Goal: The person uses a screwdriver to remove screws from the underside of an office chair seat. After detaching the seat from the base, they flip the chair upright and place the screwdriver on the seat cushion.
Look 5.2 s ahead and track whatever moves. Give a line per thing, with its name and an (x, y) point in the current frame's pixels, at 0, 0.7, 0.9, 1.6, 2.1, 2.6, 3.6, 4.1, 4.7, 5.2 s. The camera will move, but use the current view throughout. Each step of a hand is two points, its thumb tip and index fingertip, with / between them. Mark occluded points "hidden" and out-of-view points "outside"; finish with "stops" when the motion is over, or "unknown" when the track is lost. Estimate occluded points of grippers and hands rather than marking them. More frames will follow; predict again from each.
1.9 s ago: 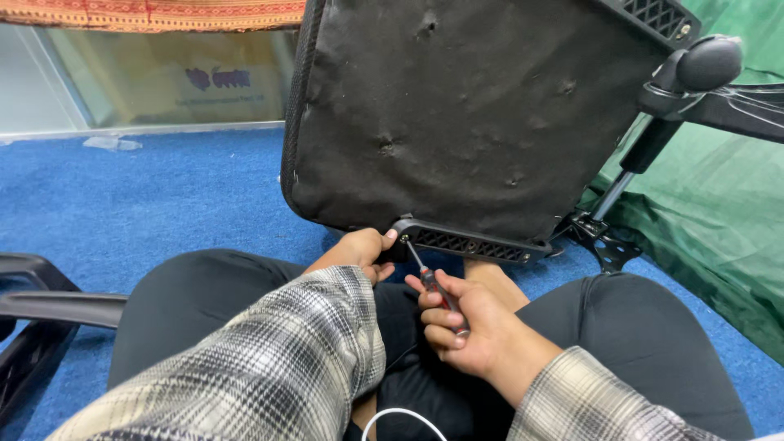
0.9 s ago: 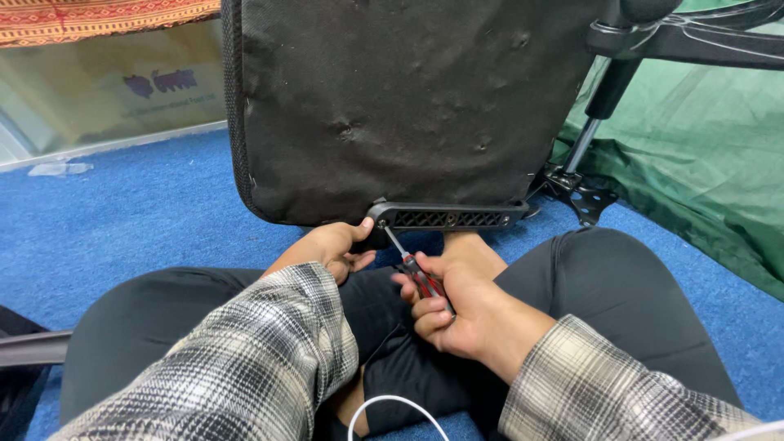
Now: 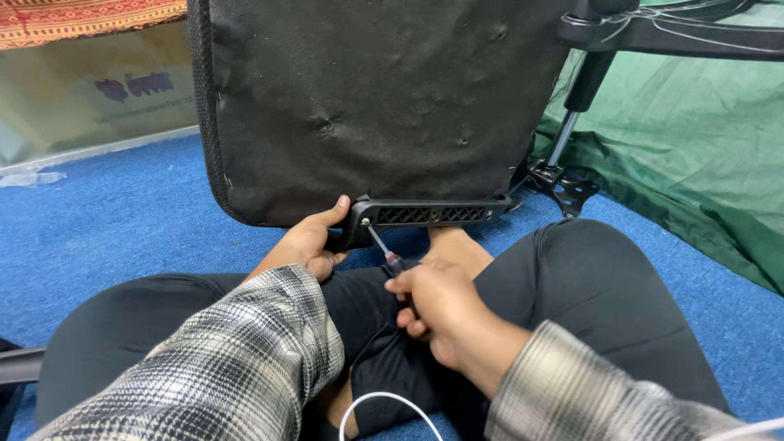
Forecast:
red and black screwdriver: (397, 265) (410, 257) (402, 255) (390, 250) (405, 267) stops
left hand: (344, 198)/(342, 220) (342, 199)/(331, 230) (345, 200)/(340, 225) (358, 217)/(356, 228) (356, 220)/(345, 237) (356, 219)/(352, 235) (356, 223)/(356, 235) (351, 223)/(344, 240) stops
right hand: (396, 280)/(406, 278) (423, 271)/(431, 278) (406, 248)/(409, 257) (393, 250)/(382, 260) (405, 267)/(407, 277) (408, 268)/(415, 287) (405, 287)/(407, 288) (414, 259)/(409, 277) (411, 258)/(416, 285) (413, 256)/(413, 275)

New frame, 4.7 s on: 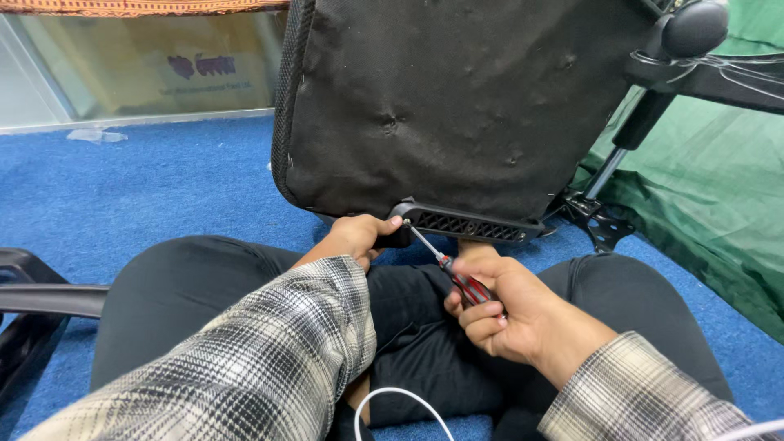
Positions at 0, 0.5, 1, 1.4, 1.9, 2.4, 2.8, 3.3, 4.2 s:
red and black screwdriver: (452, 268) (448, 265) (441, 258) (458, 260) (441, 259) (452, 268) (442, 252) (440, 251) (447, 252)
right hand: (453, 262)/(454, 288) (454, 260)/(451, 279) (451, 255)/(433, 273) (466, 273)/(466, 273) (449, 276)/(449, 270) (451, 255)/(449, 278) (447, 252)/(422, 256) (447, 249)/(438, 250) (453, 256)/(451, 259)

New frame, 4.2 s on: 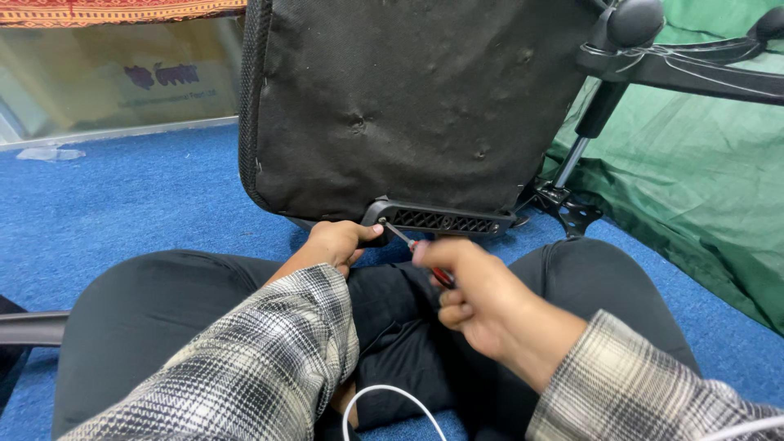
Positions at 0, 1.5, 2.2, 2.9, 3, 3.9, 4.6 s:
right hand: (429, 256)/(428, 259) (433, 278)/(442, 259) (445, 243)/(439, 257) (442, 257)/(457, 236) (444, 254)/(451, 230) (431, 249)/(421, 258) (438, 250)/(445, 242)

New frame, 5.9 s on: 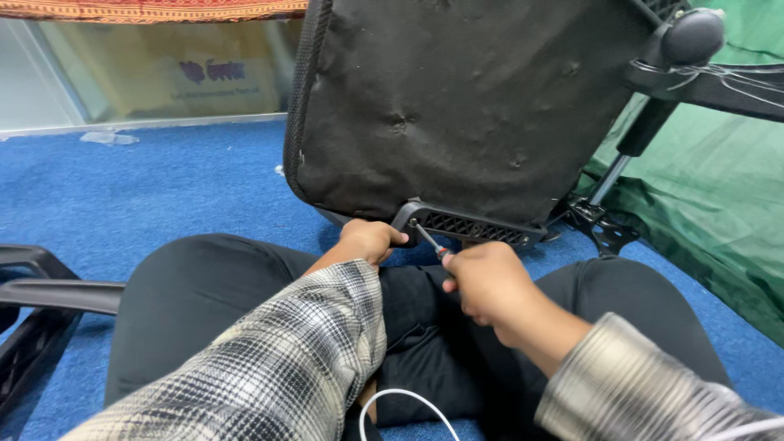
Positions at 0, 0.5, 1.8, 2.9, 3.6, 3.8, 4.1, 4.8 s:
red and black screwdriver: (443, 254) (461, 254) (462, 253) (458, 253) (452, 264) (456, 267) stops
left hand: (402, 236)/(390, 242) (404, 237)/(391, 242) (405, 232)/(392, 241) (406, 233)/(395, 240) (412, 236)/(399, 241) (411, 238)/(401, 239) (411, 240)/(410, 232) (411, 238)/(406, 232)
right hand: (448, 254)/(453, 283) (456, 273)/(461, 269) (475, 271)/(480, 267) (463, 271)/(465, 276) (458, 275)/(457, 279) (462, 278)/(459, 295) (455, 294)/(464, 260) (459, 288)/(462, 264)

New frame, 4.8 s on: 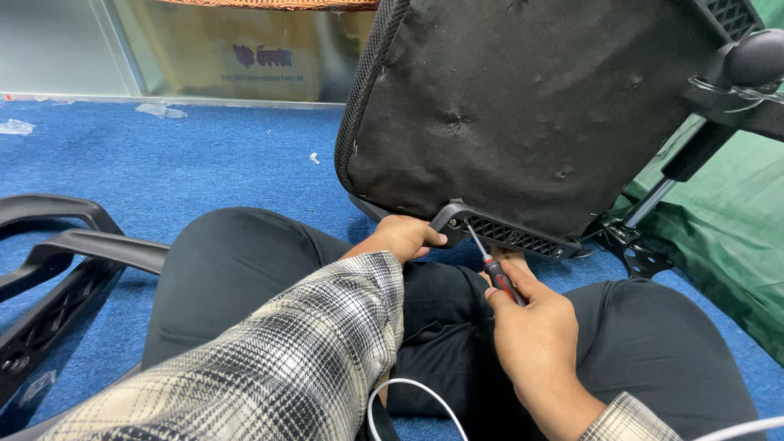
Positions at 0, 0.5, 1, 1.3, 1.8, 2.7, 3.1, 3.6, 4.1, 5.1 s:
red and black screwdriver: (495, 269) (498, 265) (494, 266) (484, 260) (496, 255) (492, 257) (491, 271) (495, 268) (498, 252) (493, 258)
left hand: (444, 236)/(438, 231) (437, 231)/(426, 224) (435, 229)/(417, 227) (436, 232)/(422, 227) (432, 234)/(425, 226) (436, 242)/(434, 237) (433, 241)/(440, 223) stops
right hand: (493, 292)/(498, 268) (497, 286)/(508, 257) (495, 287)/(502, 259) (489, 273)/(486, 257) (512, 275)/(512, 261) (499, 262)/(504, 266) (490, 267)/(475, 280) (494, 267)/(481, 278) (512, 268)/(511, 258) (496, 256)/(476, 266)

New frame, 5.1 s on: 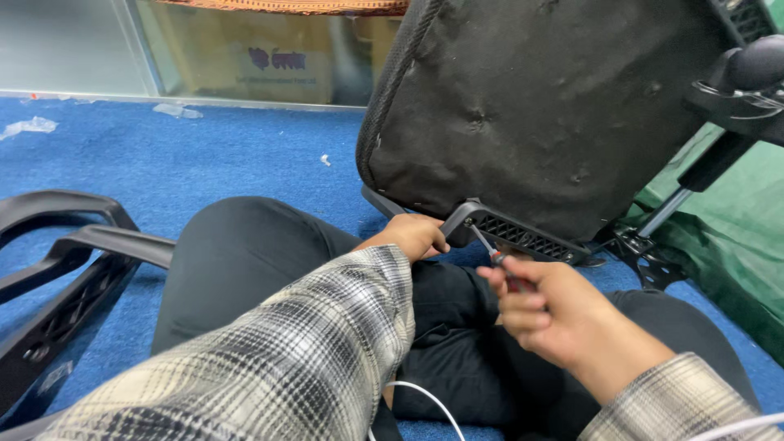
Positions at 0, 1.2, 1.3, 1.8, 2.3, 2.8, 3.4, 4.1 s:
red and black screwdriver: (501, 262) (505, 256) (505, 267) (501, 247) (500, 251) (493, 267) (508, 277) (555, 275)
left hand: (444, 246)/(449, 229) (448, 239)/(441, 233) (450, 238)/(436, 228) (441, 227)/(440, 226) (440, 226)/(439, 223) (437, 227)/(435, 229) (442, 229)/(441, 230) (392, 153)/(402, 168)
right hand: (505, 260)/(483, 270) (506, 259)/(490, 266) (502, 267)/(498, 269) (512, 250)/(491, 259) (508, 244)/(512, 256) (493, 261)/(483, 280) (502, 270)/(495, 283) (547, 233)/(554, 255)

